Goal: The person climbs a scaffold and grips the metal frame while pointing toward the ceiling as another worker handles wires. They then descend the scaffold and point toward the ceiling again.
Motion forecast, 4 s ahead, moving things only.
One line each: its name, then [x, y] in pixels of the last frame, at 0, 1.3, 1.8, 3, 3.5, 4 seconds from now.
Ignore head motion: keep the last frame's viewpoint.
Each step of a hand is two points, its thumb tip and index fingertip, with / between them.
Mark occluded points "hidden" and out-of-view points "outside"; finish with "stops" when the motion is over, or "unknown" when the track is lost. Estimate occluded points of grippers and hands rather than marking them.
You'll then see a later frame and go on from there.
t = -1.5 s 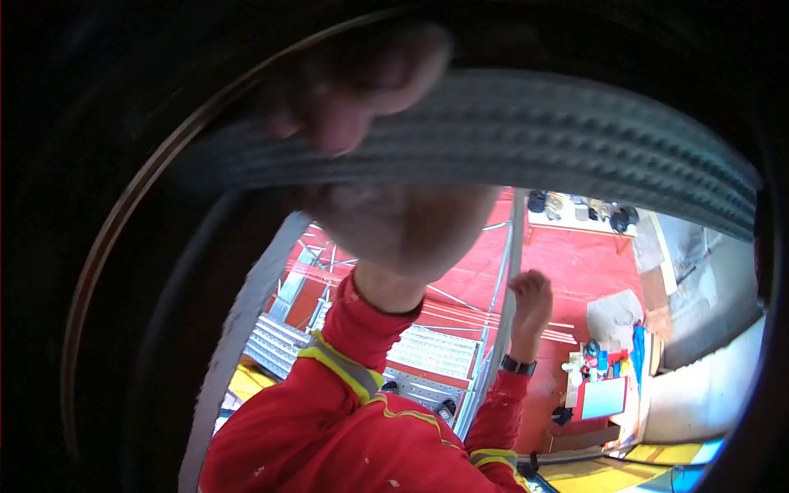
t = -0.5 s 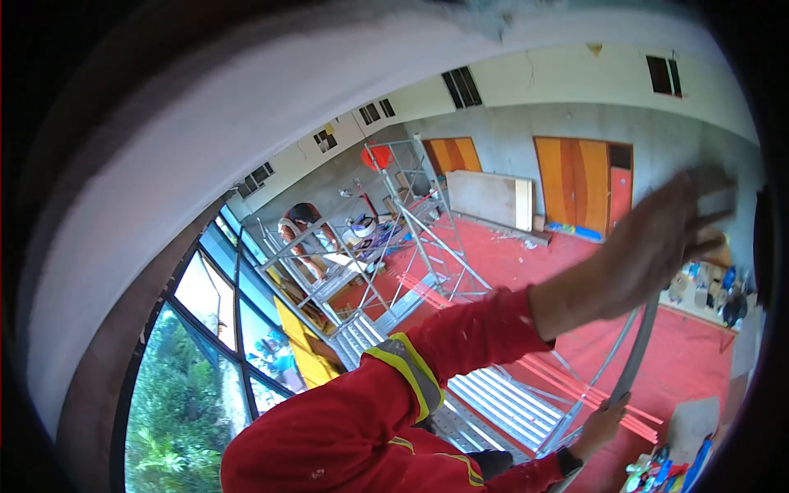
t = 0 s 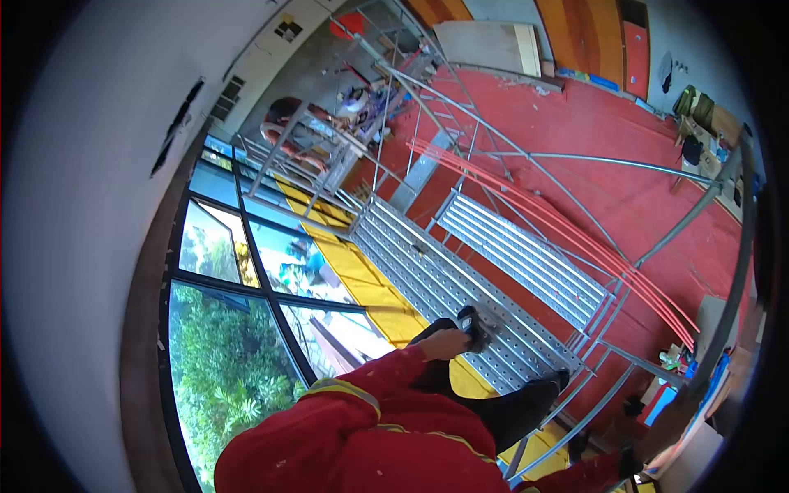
left hand: [461, 352]/[461, 349] [263, 171]/[257, 168] [262, 162]/[264, 167] stops
right hand: [683, 389]/[702, 381] [368, 184]/[377, 175] [290, 113]/[293, 113] [290, 114]/[294, 113] [288, 114]/[293, 115] [273, 141]/[279, 140]

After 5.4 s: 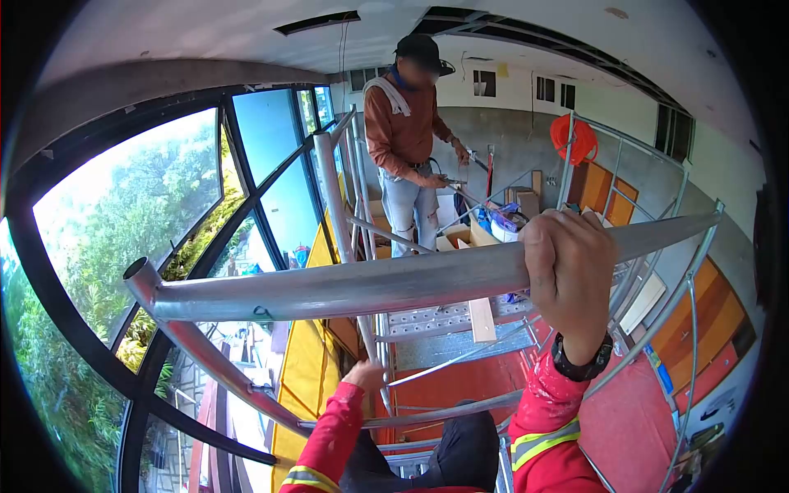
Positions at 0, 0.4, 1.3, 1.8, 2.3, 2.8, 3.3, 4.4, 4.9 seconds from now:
left hand: [384, 381]/[383, 372] [376, 392]/[380, 388] [383, 382]/[383, 379] [385, 382]/[385, 378] [380, 386]/[382, 381] [382, 386]/[381, 382] [379, 386]/[381, 382] [194, 250]/[198, 297] [201, 253]/[207, 311]
right hand: [534, 227]/[532, 239] [535, 231]/[536, 242] [557, 218]/[558, 215] [542, 217]/[537, 228] [559, 224]/[554, 222] [570, 227]/[567, 219] [574, 230]/[574, 208] [586, 249]/[592, 216] [498, 287]/[485, 257]

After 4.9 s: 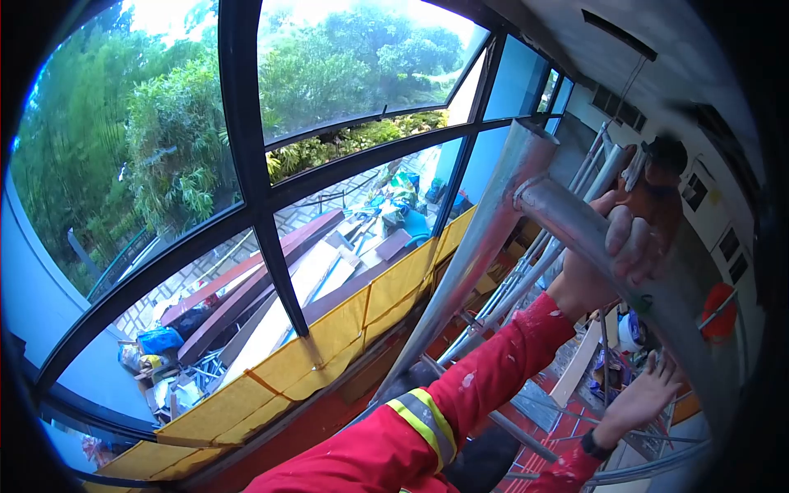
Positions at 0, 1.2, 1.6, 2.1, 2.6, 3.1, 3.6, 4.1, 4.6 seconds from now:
left hand: [612, 192]/[608, 251] [607, 189]/[610, 246] [610, 190]/[611, 246] [608, 188]/[609, 248] [605, 187]/[609, 246] [607, 188]/[608, 247] [604, 185]/[609, 247] [607, 189]/[605, 248] [609, 193]/[594, 242]
right hand: [683, 384]/[689, 359] [702, 349]/[715, 346] [706, 350]/[720, 345] [706, 352]/[717, 347] [709, 361]/[719, 360] [717, 393]/[723, 384] [718, 387]/[718, 382] [717, 388]/[719, 381] [731, 380]/[718, 398]

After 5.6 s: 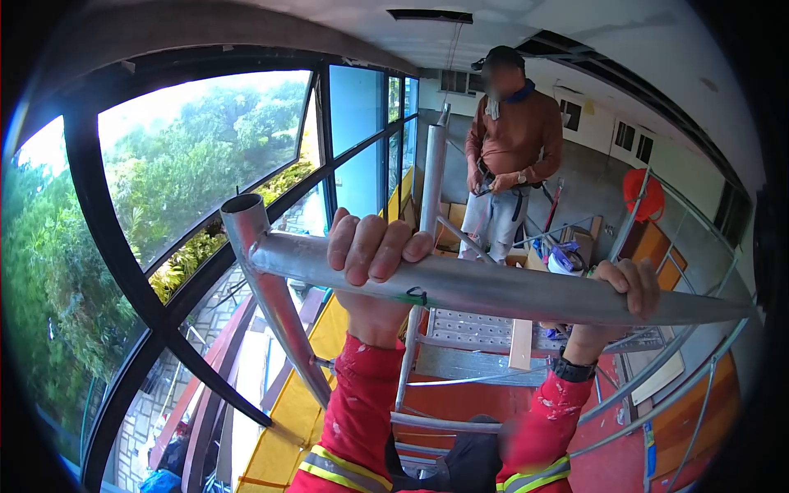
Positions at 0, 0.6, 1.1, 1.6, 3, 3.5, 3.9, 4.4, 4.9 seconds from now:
left hand: [350, 210]/[333, 271] [337, 218]/[346, 275] [341, 216]/[349, 274] [339, 218]/[345, 277] [332, 224]/[356, 262] [334, 235]/[359, 254] stops
right hand: [657, 269]/[649, 306] [647, 279]/[644, 289] [666, 281]/[668, 273] [661, 284]/[669, 269] [462, 408]/[468, 408] [448, 412]/[460, 418] [452, 414]/[459, 414] [656, 353]/[650, 331] [654, 281]/[658, 261]

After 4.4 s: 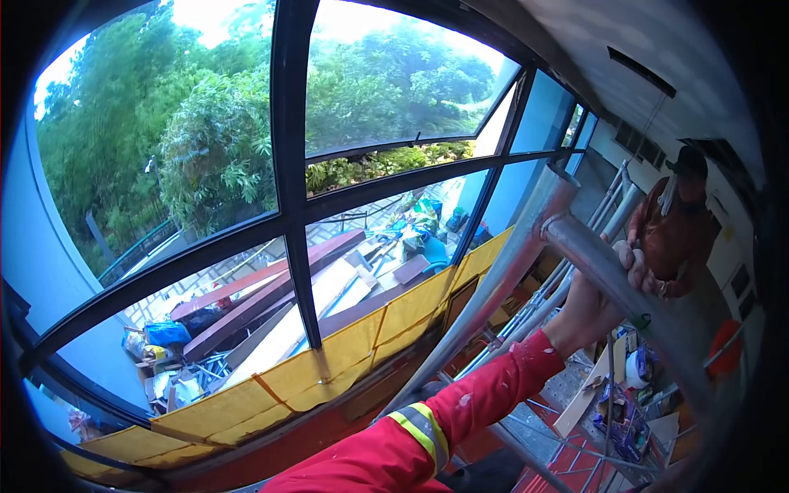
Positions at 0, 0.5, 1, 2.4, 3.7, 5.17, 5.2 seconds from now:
left hand: [606, 233]/[624, 267] [604, 233]/[623, 264] [605, 326]/[614, 333] [640, 301]/[629, 299] [642, 303]/[631, 291] [665, 291]/[636, 284] [665, 291]/[637, 284]
right hand: [704, 439]/[706, 425] [716, 401]/[725, 389] [714, 408]/[727, 381] [728, 388]/[720, 393] unknown

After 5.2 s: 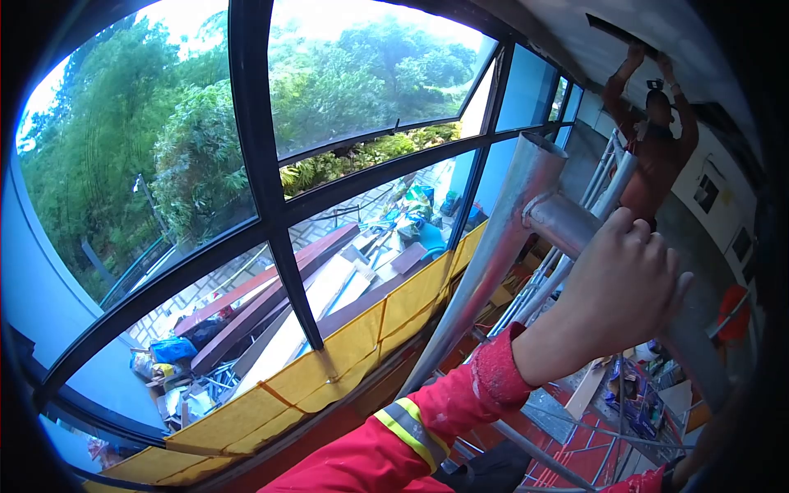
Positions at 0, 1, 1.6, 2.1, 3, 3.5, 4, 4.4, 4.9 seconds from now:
left hand: [679, 277]/[644, 268] [680, 276]/[647, 271] [680, 274]/[646, 271] [679, 276]/[646, 271] [569, 359]/[578, 348] [521, 380]/[521, 376] [515, 373]/[517, 371] [517, 380]/[525, 375] [527, 377]/[531, 372]

